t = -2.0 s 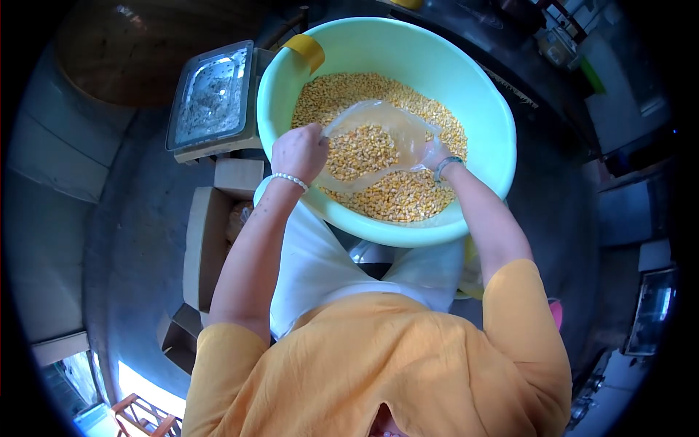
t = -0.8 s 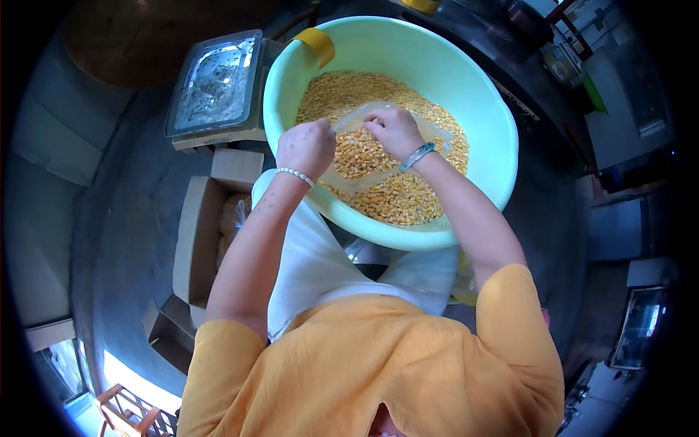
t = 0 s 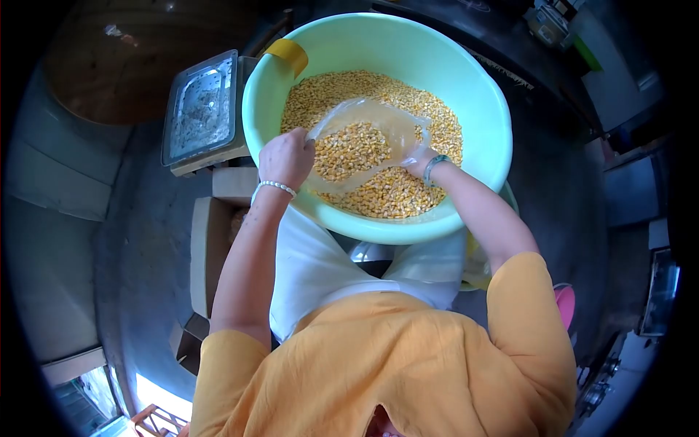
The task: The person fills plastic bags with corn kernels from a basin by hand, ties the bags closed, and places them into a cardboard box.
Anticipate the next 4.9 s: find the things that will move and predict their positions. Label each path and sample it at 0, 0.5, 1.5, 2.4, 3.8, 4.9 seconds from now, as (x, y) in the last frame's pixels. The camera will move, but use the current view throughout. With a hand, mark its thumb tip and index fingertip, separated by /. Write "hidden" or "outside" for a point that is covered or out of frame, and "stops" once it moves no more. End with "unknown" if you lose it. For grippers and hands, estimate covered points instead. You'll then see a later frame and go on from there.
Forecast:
clear plastic bag of corn kernels: (360, 146) (358, 145) (352, 147) (343, 149) (344, 139) (347, 140)
left hand: (310, 140)/(300, 148) (310, 142)/(300, 148) (310, 142)/(301, 148) (308, 141)/(299, 146) (296, 137)/(297, 139) (313, 125)/(310, 131)
right hand: (399, 159)/(403, 158) (398, 177)/(396, 172) (371, 110)/(379, 125) (360, 128)/(354, 127) (381, 95)/(377, 105) (389, 113)/(388, 118)

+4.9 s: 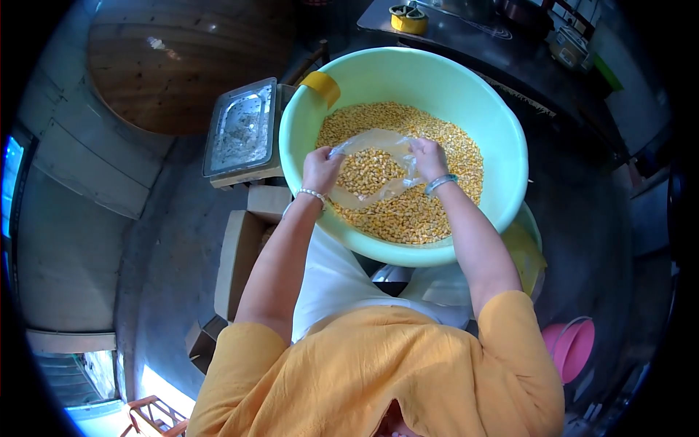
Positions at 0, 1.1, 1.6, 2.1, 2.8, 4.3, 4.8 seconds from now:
clear plastic bag of corn kernels: (371, 168) (374, 166) (375, 153) (276, 98) (224, 118) (234, 115) (234, 115)
left hand: (341, 153)/(338, 158) (339, 153)/(331, 155) (338, 133)/(341, 145) (215, 99)/(228, 103) (199, 125)/(207, 126) (292, 151)/(290, 149) (363, 203)/(357, 193)
right hand: (411, 144)/(410, 149) (416, 134)/(412, 133) (413, 112)/(408, 116) (304, 27)/(306, 36) (222, 70)/(224, 72) (348, 198)/(352, 199) (376, 216)/(375, 212)

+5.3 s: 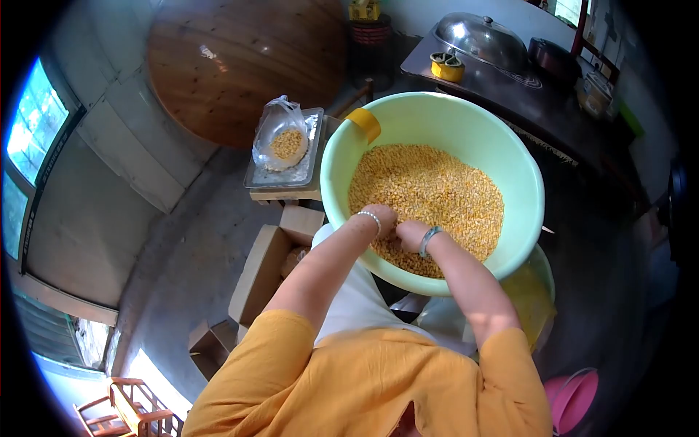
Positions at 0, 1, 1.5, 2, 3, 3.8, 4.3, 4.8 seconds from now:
left hand: (391, 229)/(388, 226) (391, 232)/(389, 227) (389, 233)/(389, 225) (388, 233)/(385, 228) (391, 232)/(386, 227) (388, 233)/(382, 230) (400, 218)/(390, 218) (392, 183)/(388, 190)
right hand: (402, 243)/(398, 240) (398, 242)/(396, 239) (398, 241)/(398, 240) (401, 241)/(398, 241) (396, 241)/(398, 239) (396, 240)/(396, 238) (395, 241)/(396, 238) (392, 204)/(401, 205)

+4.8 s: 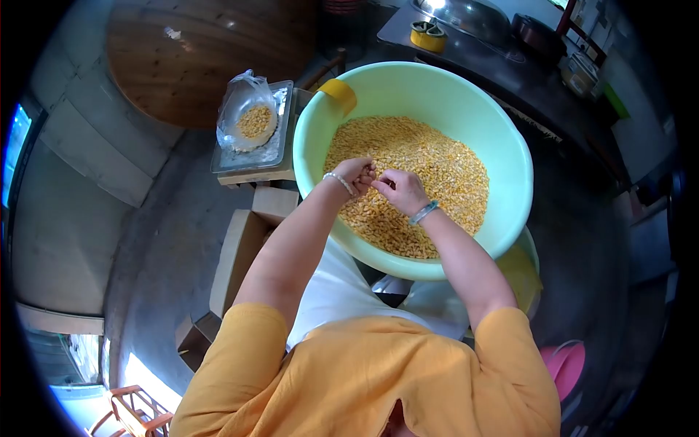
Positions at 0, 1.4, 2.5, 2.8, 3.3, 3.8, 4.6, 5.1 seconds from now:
left hand: (372, 160)/(369, 168) (372, 157)/(377, 163) (229, 99)/(236, 99) (232, 100)/(237, 100) (261, 85)/(266, 88) (366, 200)/(363, 181) (361, 200)/(358, 199) (361, 200)/(360, 198)
right hand: (374, 184)/(384, 184) (370, 175)/(378, 198) (369, 189)/(372, 199) (374, 184)/(375, 192) (371, 188)/(373, 197) (380, 186)/(384, 191) unknown

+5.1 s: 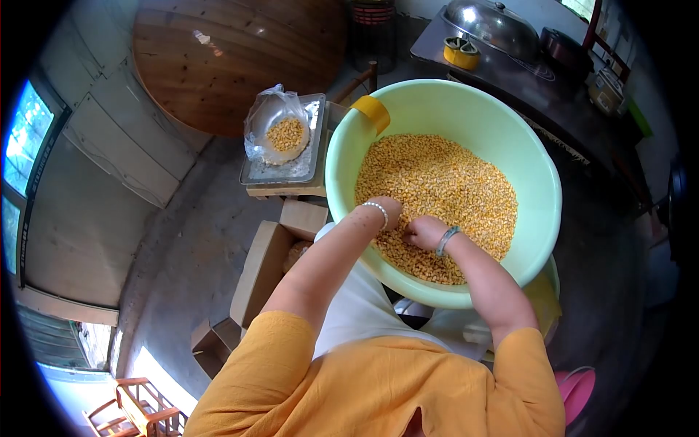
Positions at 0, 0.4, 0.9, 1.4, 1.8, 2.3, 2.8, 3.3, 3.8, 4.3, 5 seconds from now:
left hand: (392, 222)/(390, 220) (392, 225)/(396, 223) (395, 226)/(397, 223) (390, 232)/(389, 228) (398, 222)/(403, 205) (396, 223)/(396, 213) (388, 184)/(394, 180) (250, 157)/(254, 134) (266, 112)/(271, 100) (273, 104)/(281, 95) (244, 73)/(244, 69)
right hand: (408, 239)/(408, 237) (408, 238)/(408, 237) (408, 239)/(409, 238) (408, 238)/(409, 238) (413, 222)/(410, 207) (412, 232)/(410, 225) stops

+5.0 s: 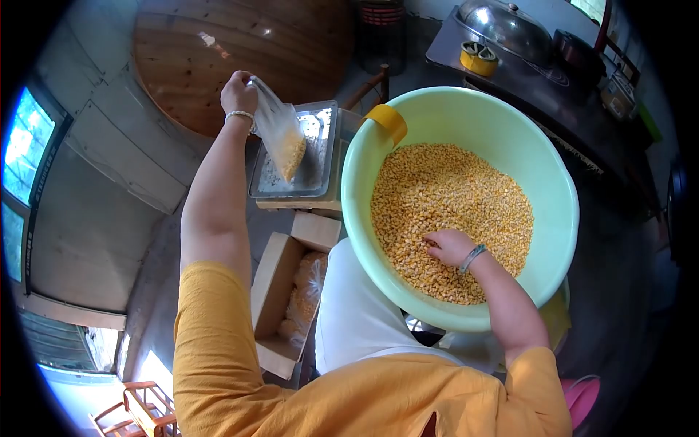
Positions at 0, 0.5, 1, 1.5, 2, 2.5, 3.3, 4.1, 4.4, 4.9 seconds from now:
clear plastic bag of corn kernels: (281, 137) (278, 156) (289, 124) (440, 215) (447, 240) (433, 235) (451, 246) (435, 243) (432, 243) (439, 245)
left hand: (251, 82)/(251, 77) (238, 123)/(237, 119) (276, 52)/(282, 46) (436, 144)/(438, 138) (461, 197)/(467, 192) (406, 178)/(410, 162) (470, 218)/(471, 215) (436, 186)/(435, 192) (441, 193)/(443, 199) (458, 204)/(458, 189)
right hand: (429, 251)/(427, 239) (431, 249)/(428, 241) (444, 221)/(442, 212) (455, 222)/(471, 165) (451, 225)/(442, 204) (468, 191)/(461, 205) (476, 190)/(468, 199) (465, 194)/(458, 210) (443, 203)/(440, 206) (458, 204)/(453, 205)

